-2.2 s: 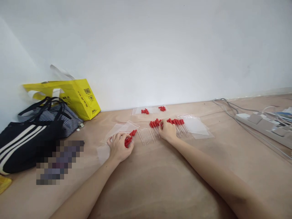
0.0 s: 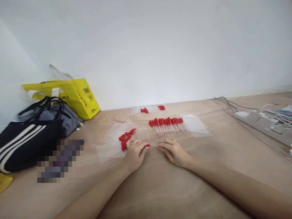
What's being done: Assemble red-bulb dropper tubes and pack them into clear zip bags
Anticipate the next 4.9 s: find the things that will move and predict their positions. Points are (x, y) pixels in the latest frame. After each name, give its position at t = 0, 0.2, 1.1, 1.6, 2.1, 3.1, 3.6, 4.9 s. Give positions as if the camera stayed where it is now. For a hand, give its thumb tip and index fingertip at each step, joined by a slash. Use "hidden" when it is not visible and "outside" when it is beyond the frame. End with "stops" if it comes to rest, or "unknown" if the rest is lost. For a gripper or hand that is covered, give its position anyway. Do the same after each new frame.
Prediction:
red rubber bulb: (147, 145) (147, 147) (148, 152) (147, 136) (149, 126) (146, 127) stops
clear dropper tube: (156, 145) (155, 147) (155, 150) (156, 140) (154, 138) (151, 134) stops
red rubber bulb: hidden hidden hidden hidden hidden (145, 146) (146, 146) (148, 152)
clear dropper tube: hidden hidden hidden hidden hidden (156, 138) (156, 146) (156, 151)
left hand: (147, 147)/(150, 147) (148, 147)/(150, 149) (152, 152)/(152, 154) (140, 141)/(140, 135) (131, 129)/(130, 132) (144, 147)/(146, 147) (147, 147)/(149, 147) (151, 151)/(152, 154)
right hand: (163, 149)/(156, 147) (162, 150)/(156, 149) (159, 150)/(155, 152) (161, 144)/(156, 142) (154, 134)/(152, 133) (160, 139)/(159, 140) (162, 149)/(157, 148) (159, 150)/(156, 152)

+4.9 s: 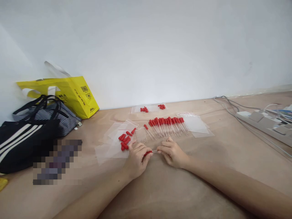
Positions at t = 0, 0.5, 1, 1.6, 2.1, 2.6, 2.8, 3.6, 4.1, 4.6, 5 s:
red rubber bulb: (148, 153) (149, 137) hidden hidden hidden hidden hidden hidden hidden hidden hidden
clear dropper tube: (156, 151) (158, 140) hidden hidden hidden hidden hidden hidden hidden hidden hidden
red rubber bulb: (134, 131) (134, 131) (134, 131) (135, 129) (138, 130) (149, 147) (148, 146) (149, 152) stops
clear dropper tube: hidden hidden hidden hidden (150, 129) (157, 145) (157, 145) (156, 150) stops
left hand: (151, 152)/(152, 155) (146, 147)/(144, 138) (129, 137)/(128, 135) (135, 128)/(132, 132) (138, 132)/(137, 133) (147, 148)/(150, 148) (149, 148)/(151, 147) (152, 151)/(152, 154) (152, 151)/(152, 155) (151, 154)/(149, 152) (151, 153)/(150, 156)
right hand: (160, 151)/(156, 153) (165, 141)/(160, 139) (169, 126)/(169, 125) (149, 133)/(150, 132) (155, 133)/(155, 133) (165, 148)/(158, 146) (163, 149)/(157, 147) (163, 151)/(157, 152) (158, 151)/(154, 153) (158, 150)/(156, 152) (159, 150)/(157, 153)

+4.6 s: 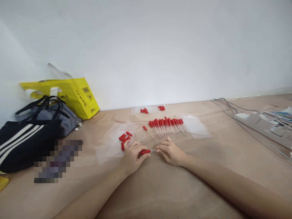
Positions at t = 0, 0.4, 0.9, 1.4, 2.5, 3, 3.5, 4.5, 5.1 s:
red rubber bulb: (146, 151) (146, 153) (147, 152) (170, 122) hidden hidden hidden hidden hidden
red rubber bulb: (129, 134) (129, 134) (129, 134) hidden (129, 133) (140, 139) (148, 148) (149, 154) (148, 151)
clear dropper tube: hidden hidden hidden hidden hidden (150, 131) (157, 145) (156, 153) (156, 150)
left hand: (150, 154)/(149, 153) (151, 154)/(150, 157) (149, 154)/(150, 156) (134, 140)/(133, 136) (126, 134)/(130, 135) (140, 141)/(140, 140) (149, 150)/(150, 149) (152, 154)/(152, 157) (149, 153)/(150, 154)
right hand: (158, 151)/(155, 153) (158, 151)/(156, 154) (158, 152)/(154, 152) (171, 130)/(169, 127) (146, 133)/(149, 135) (156, 133)/(156, 134) (166, 148)/(159, 147) (164, 152)/(157, 154) (160, 151)/(157, 150)

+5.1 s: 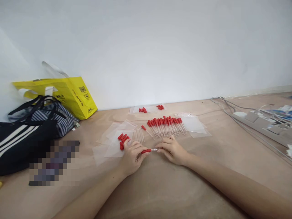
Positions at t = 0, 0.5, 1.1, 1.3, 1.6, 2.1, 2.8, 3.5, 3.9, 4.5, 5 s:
clear dropper tube: (155, 150) (163, 129) hidden hidden hidden hidden hidden hidden hidden hidden hidden
red rubber bulb: hidden hidden hidden hidden hidden hidden hidden (126, 129) (146, 145) (146, 148) (148, 154)
clear dropper tube: hidden hidden hidden hidden hidden hidden (161, 137) (166, 137) (159, 143) (155, 148) (156, 152)
left hand: (148, 152)/(148, 154) (130, 140)/(129, 136) (125, 139)/(124, 139) (123, 138)/(123, 139) (120, 137)/(122, 138) (124, 139)/(123, 138) (139, 143)/(137, 131) (127, 129)/(128, 129) (146, 148)/(149, 145) (149, 149)/(149, 150) (150, 153)/(151, 156)
right hand: (159, 151)/(155, 150) (165, 130)/(163, 127) (160, 128)/(159, 128) (156, 128)/(156, 128) (148, 132)/(149, 133) (142, 134)/(145, 135) (163, 140)/(167, 144) (170, 142)/(172, 145) (167, 147)/(161, 146) (163, 152)/(156, 151) (165, 151)/(160, 152)

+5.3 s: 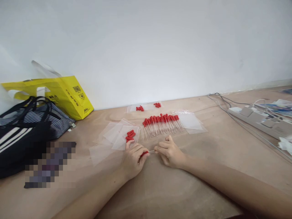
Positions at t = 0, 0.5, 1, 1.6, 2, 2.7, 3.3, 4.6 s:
red rubber bulb: (145, 154) (142, 152) (148, 128) hidden hidden hidden hidden hidden
clear dropper tube: (153, 151) (151, 151) (156, 134) hidden hidden hidden hidden hidden
red rubber bulb: hidden hidden hidden hidden hidden (126, 131) (144, 143) (145, 150)
clear dropper tube: hidden hidden hidden hidden hidden (146, 134) (155, 140) (154, 149)
left hand: (148, 153)/(148, 156) (148, 154)/(147, 154) (135, 142)/(133, 133) (130, 140)/(130, 136) (127, 135)/(128, 133) (126, 133)/(125, 133) (143, 145)/(146, 143) (148, 150)/(149, 152)
right hand: (160, 151)/(156, 154) (155, 151)/(152, 152) (160, 137)/(158, 137) (152, 128)/(151, 127) (145, 133)/(148, 133) (154, 136)/(153, 138) (164, 143)/(159, 143) (164, 147)/(157, 149)

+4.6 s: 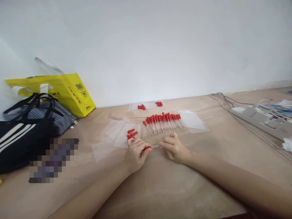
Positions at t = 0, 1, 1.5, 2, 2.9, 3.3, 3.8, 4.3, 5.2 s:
red rubber bulb: (147, 148) (143, 146) (146, 124) hidden hidden hidden hidden hidden hidden
red rubber bulb: hidden hidden hidden (129, 136) (143, 141) (147, 142) (147, 140) (148, 144) (149, 148)
clear dropper tube: hidden hidden hidden hidden (162, 140) (157, 142) (158, 141) (156, 144) (156, 147)
left hand: (150, 148)/(150, 150) (145, 143)/(146, 143) (133, 134)/(132, 133) (133, 139)/(134, 134) (143, 142)/(145, 140) (147, 144)/(145, 142) (147, 142)/(145, 140) (148, 145)/(151, 145) (151, 147)/(153, 150)
right hand: (165, 146)/(159, 147) (159, 149)/(157, 148) (151, 129)/(150, 128) (144, 132)/(147, 133) (167, 142)/(162, 142) (164, 145)/(159, 144) (164, 144)/(158, 142) (167, 146)/(157, 144) (163, 146)/(159, 149)

